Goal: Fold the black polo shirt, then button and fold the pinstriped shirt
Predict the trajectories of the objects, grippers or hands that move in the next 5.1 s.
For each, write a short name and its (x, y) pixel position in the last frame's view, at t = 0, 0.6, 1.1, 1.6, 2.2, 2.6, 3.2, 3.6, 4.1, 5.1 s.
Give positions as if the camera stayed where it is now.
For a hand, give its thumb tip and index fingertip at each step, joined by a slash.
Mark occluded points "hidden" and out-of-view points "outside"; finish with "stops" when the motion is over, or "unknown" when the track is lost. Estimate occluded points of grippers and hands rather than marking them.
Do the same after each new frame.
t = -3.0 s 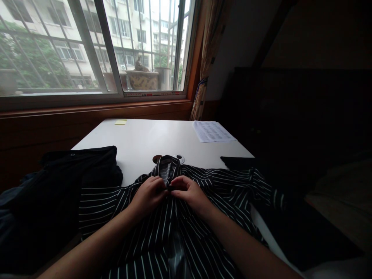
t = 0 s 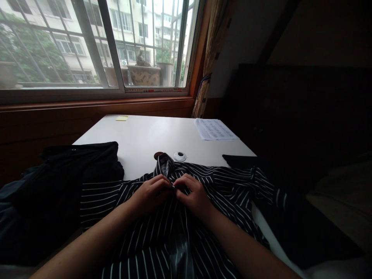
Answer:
left hand: (170, 191)/(172, 191) (169, 188)/(169, 184) (170, 189)/(172, 188) (169, 188)/(171, 187) (169, 190)/(168, 193) (170, 190)/(168, 192) (170, 190)/(169, 190) (169, 191)/(174, 185) (168, 190)/(171, 188) (168, 189)/(170, 187)
right hand: (177, 190)/(174, 188) (176, 188)/(175, 187) (176, 184)/(175, 184) (177, 182)/(176, 186) (176, 183)/(174, 183) (176, 184)/(174, 189) (175, 185)/(171, 184) (175, 188)/(171, 185) (174, 190)/(171, 184) (179, 188)/(174, 184)

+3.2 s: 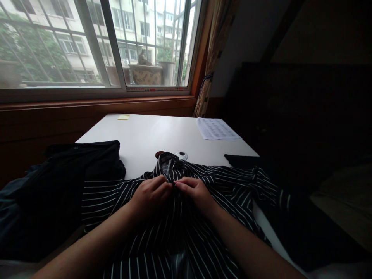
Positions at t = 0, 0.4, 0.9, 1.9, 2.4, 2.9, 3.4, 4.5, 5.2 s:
right hand: (177, 184)/(172, 184) (176, 187)/(172, 184) (175, 189)/(172, 184) (180, 188)/(175, 183) (181, 188)/(175, 184) (181, 188)/(175, 184) (181, 188)/(176, 184) (176, 185)/(173, 184) (177, 183)/(175, 173)

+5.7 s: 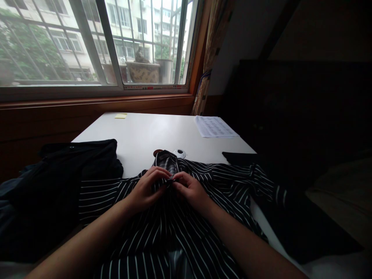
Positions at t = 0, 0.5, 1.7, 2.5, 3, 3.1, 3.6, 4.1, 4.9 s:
left hand: (166, 185)/(170, 180) (166, 185)/(171, 177) (166, 186)/(170, 178) (167, 184)/(170, 176) (167, 184)/(170, 176) (167, 183)/(170, 175) (167, 184)/(168, 173) (168, 184)/(169, 181) (166, 182)/(169, 181)

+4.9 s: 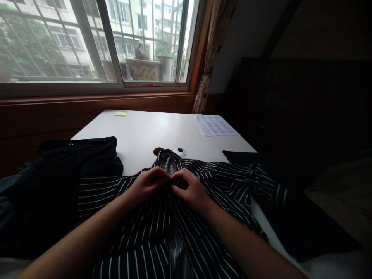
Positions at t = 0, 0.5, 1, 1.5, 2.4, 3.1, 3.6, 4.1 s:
right hand: (173, 187)/(172, 180) (173, 185)/(172, 181) (174, 183)/(174, 179) (179, 177)/(179, 174) (180, 173)/(179, 171) (180, 173)/(179, 171) (178, 177)/(177, 175) (174, 181)/(172, 178)

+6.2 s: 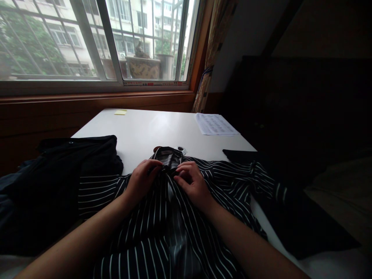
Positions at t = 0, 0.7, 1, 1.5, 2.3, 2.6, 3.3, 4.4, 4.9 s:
left hand: (159, 168)/(162, 166) (159, 169)/(161, 168) (159, 169)/(161, 167) (159, 169)/(160, 167) (155, 164)/(156, 162) (155, 164)/(155, 162) (155, 165)/(157, 163) (156, 194)/(159, 196) (159, 189)/(160, 194)
right hand: (177, 177)/(177, 172) (176, 180)/(175, 178) (175, 181)/(174, 179) (174, 181)/(173, 180) (165, 204)/(169, 192) (163, 202)/(168, 193) (168, 196)/(169, 195) (173, 185)/(171, 186) (173, 183)/(171, 184)

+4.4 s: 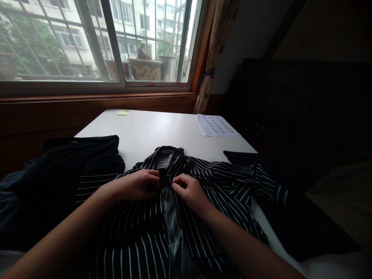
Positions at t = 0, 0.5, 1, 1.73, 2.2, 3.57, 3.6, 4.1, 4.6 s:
left hand: (157, 194)/(160, 195) (160, 189)/(161, 193) (165, 191)/(166, 190) (165, 189)/(162, 191) (166, 193)/(164, 193) (165, 192)/(163, 193) (165, 192)/(162, 193) (166, 192)/(157, 198) (167, 193)/(158, 199)

